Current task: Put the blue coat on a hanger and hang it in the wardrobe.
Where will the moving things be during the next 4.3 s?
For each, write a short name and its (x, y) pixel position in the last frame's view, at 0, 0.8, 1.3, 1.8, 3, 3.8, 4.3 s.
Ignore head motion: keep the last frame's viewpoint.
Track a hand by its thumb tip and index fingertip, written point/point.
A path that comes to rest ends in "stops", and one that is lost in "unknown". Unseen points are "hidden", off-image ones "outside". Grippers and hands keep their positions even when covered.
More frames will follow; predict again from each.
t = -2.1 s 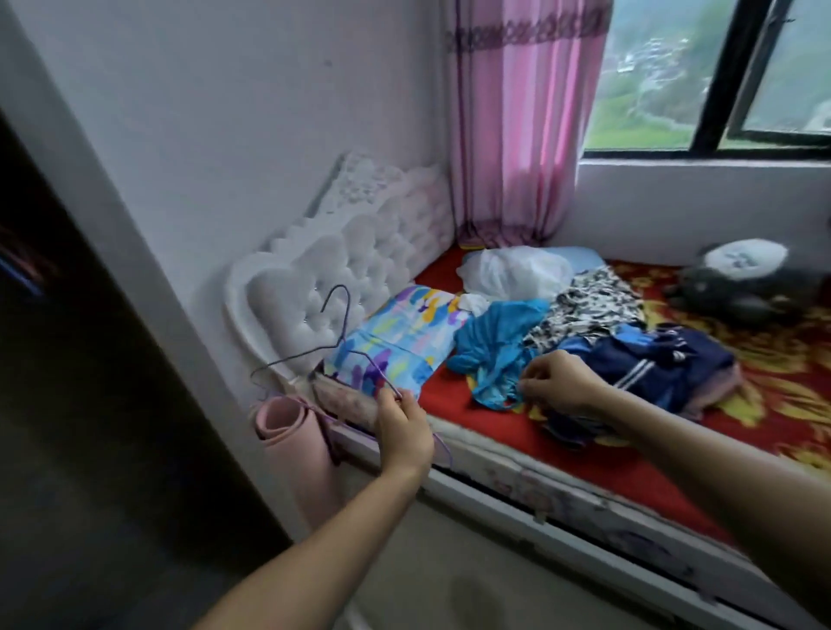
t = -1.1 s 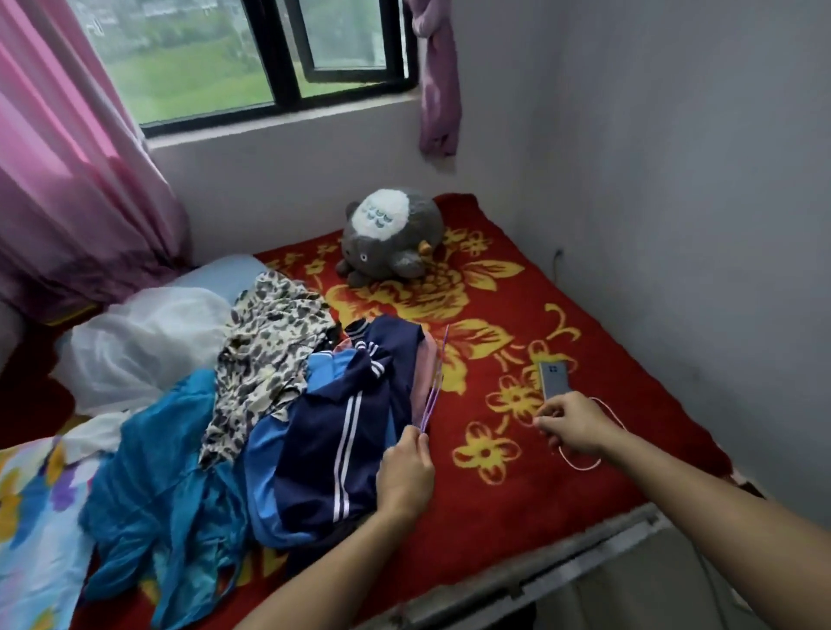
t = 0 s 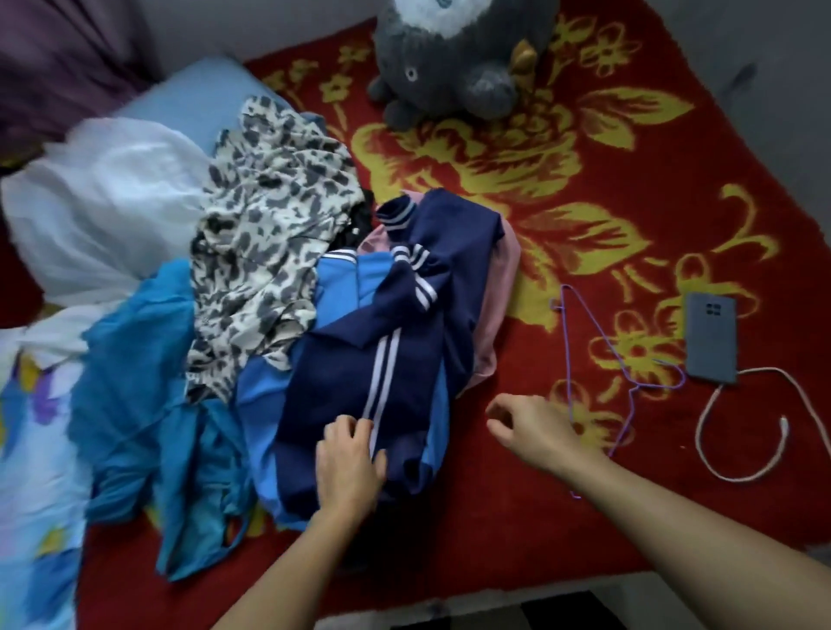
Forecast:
blue coat with white stripes: (370, 364) (344, 362) (294, 463) hidden outside outside (366, 447)
left hand: (386, 463)/(370, 436) (289, 421)/(288, 423) (202, 608)/(232, 543) unknown
right hand: (487, 422)/(485, 413) (341, 458)/(353, 421) outside unknown

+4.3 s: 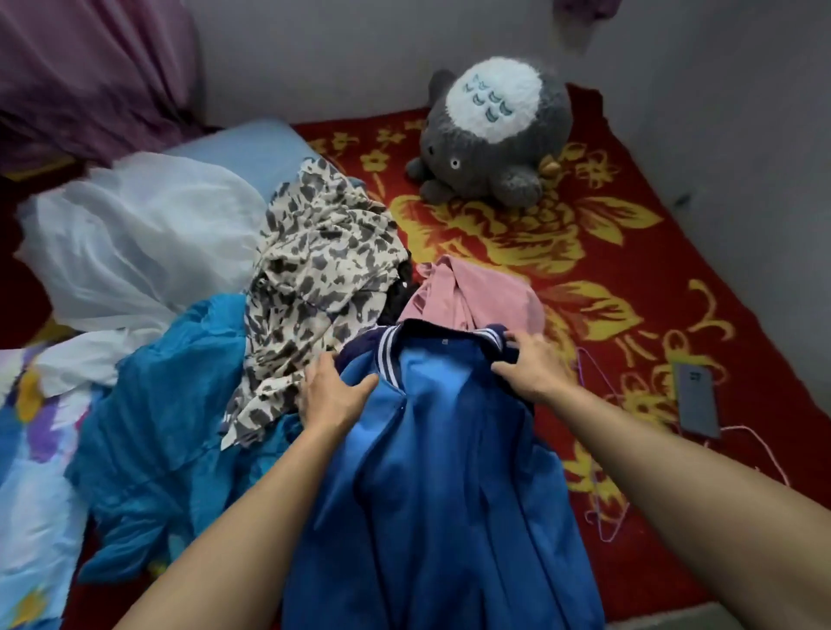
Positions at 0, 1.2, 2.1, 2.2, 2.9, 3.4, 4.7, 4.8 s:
purple wire hanger: (604, 448) (570, 349) (409, 385) (413, 384) (428, 355) (420, 366) (435, 293) (430, 275)
blue coat with white stripes: (435, 487) (449, 445) (414, 446) (412, 443) (467, 424) (443, 440) (437, 408) (439, 401)
left hand: (373, 374)/(337, 360) (373, 379)/(367, 381) (393, 410)/(386, 409) (386, 397)/(383, 408) (444, 319)/(435, 323) (402, 411)/(368, 394) (368, 311)/(365, 305) (382, 285)/(377, 292)
right hand: (494, 364)/(506, 337) (601, 317)/(594, 325) (390, 320)/(388, 327) (444, 314)/(443, 317) (534, 326)/(533, 333) (476, 339)/(474, 330) (458, 272)/(451, 271) (456, 256)/(449, 253)

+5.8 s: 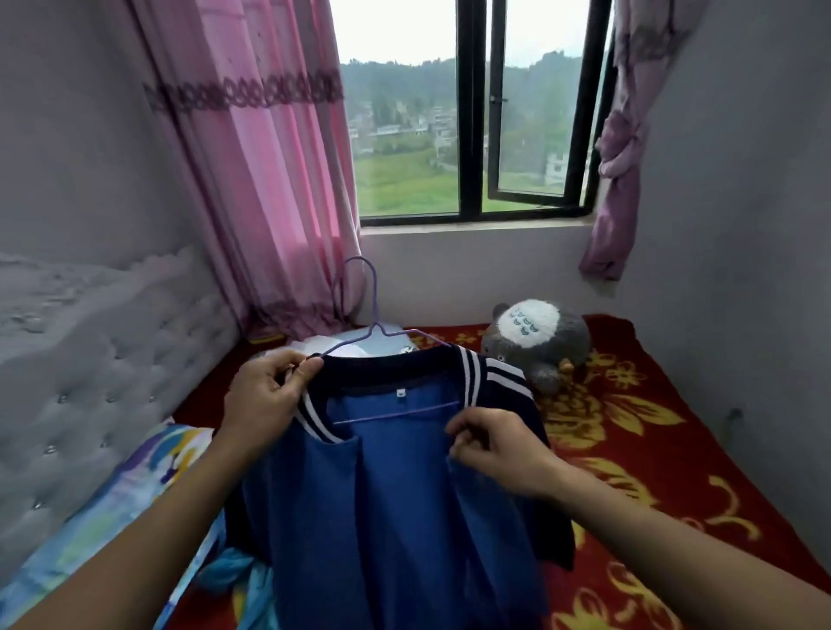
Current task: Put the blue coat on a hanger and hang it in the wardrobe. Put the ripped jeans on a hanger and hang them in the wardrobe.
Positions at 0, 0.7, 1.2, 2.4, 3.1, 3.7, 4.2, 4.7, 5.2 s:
purple wire hanger: (380, 357) outside hidden hidden hidden hidden hidden hidden hidden
blue coat with white stripes: (396, 500) outside hidden hidden hidden hidden hidden hidden hidden
left hand: (318, 356)/(316, 373) outside unknown
right hand: (454, 445)/(447, 439) (59, 259)/(79, 310) unknown

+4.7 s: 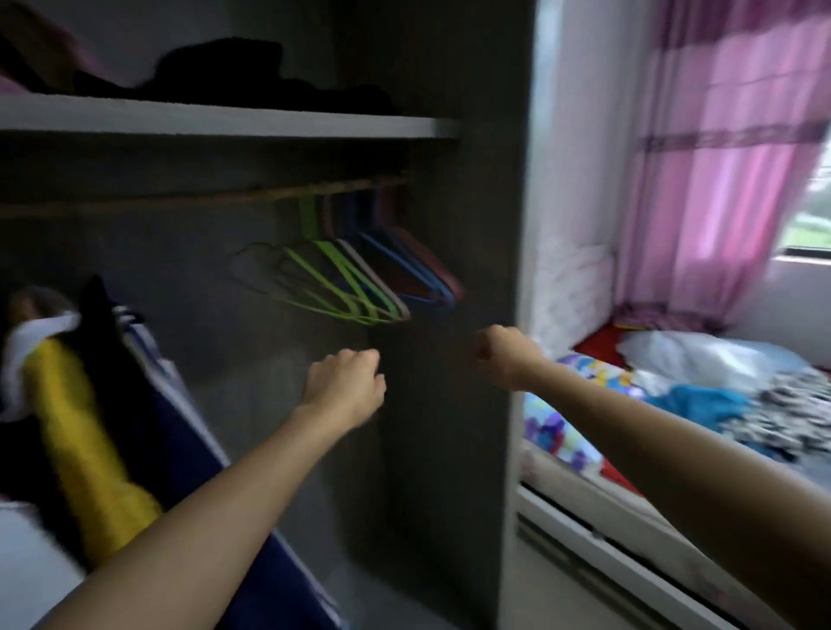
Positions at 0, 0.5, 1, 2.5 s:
left hand: (383, 367)/(374, 366) (730, 448)/(710, 446) (802, 427)/(790, 424) (825, 514)/(825, 513)
right hand: (469, 364)/(474, 367) outside outside outside

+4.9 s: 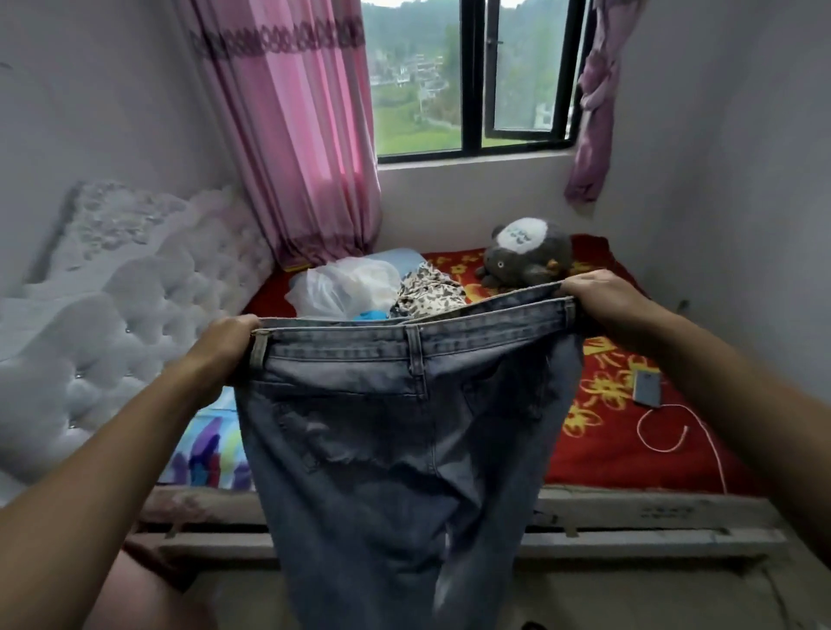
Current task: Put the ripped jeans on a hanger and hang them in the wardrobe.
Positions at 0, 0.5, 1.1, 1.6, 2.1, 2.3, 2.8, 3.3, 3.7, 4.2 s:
ripped light blue jeans: (409, 455) (475, 332) (457, 339) (462, 359) (480, 367) (460, 355) (419, 375) (416, 387) (408, 406) (411, 398)
left hand: (267, 324)/(273, 339) (404, 309)/(395, 313) (410, 294)/(410, 296) (477, 341)/(480, 341) (510, 348)/(512, 352) (474, 324)/(474, 328) (387, 353)/(391, 345) (398, 450)/(398, 453) (362, 472)/(370, 474) (312, 529)/(317, 527)
right hand: (559, 295)/(548, 308) (540, 293)/(528, 300) (504, 304)/(508, 300) (533, 402)/(545, 402) (536, 436)/(539, 436) (497, 417)/(495, 411) (393, 434)/(389, 427) (453, 462)/(455, 460) (381, 524)/(380, 526) (388, 529)/(384, 531)

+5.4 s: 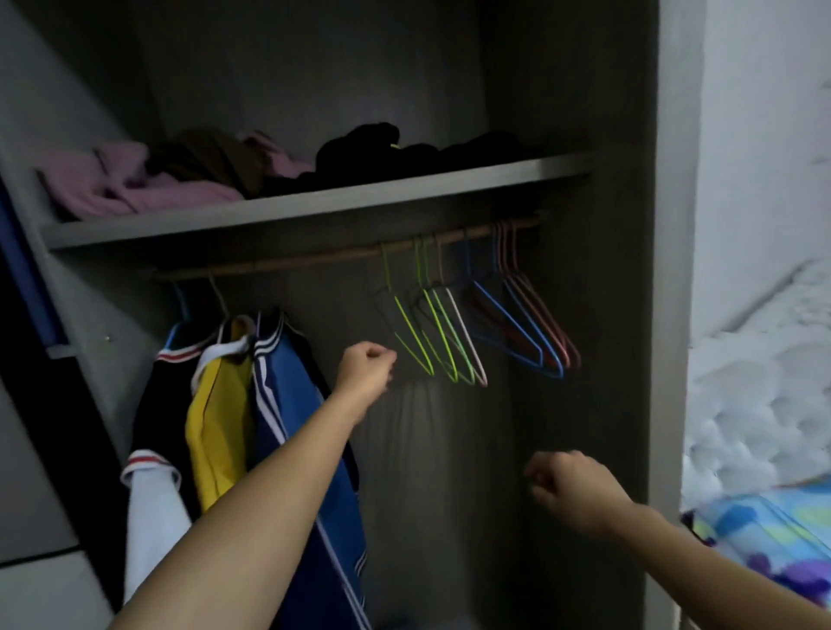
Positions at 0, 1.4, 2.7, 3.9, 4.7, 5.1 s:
lime green wire hanger: (405, 325) outside hidden outside outside outside
left hand: (392, 357)/(394, 361) outside outside outside outside outside
right hand: (529, 490)/(523, 479) outside unknown

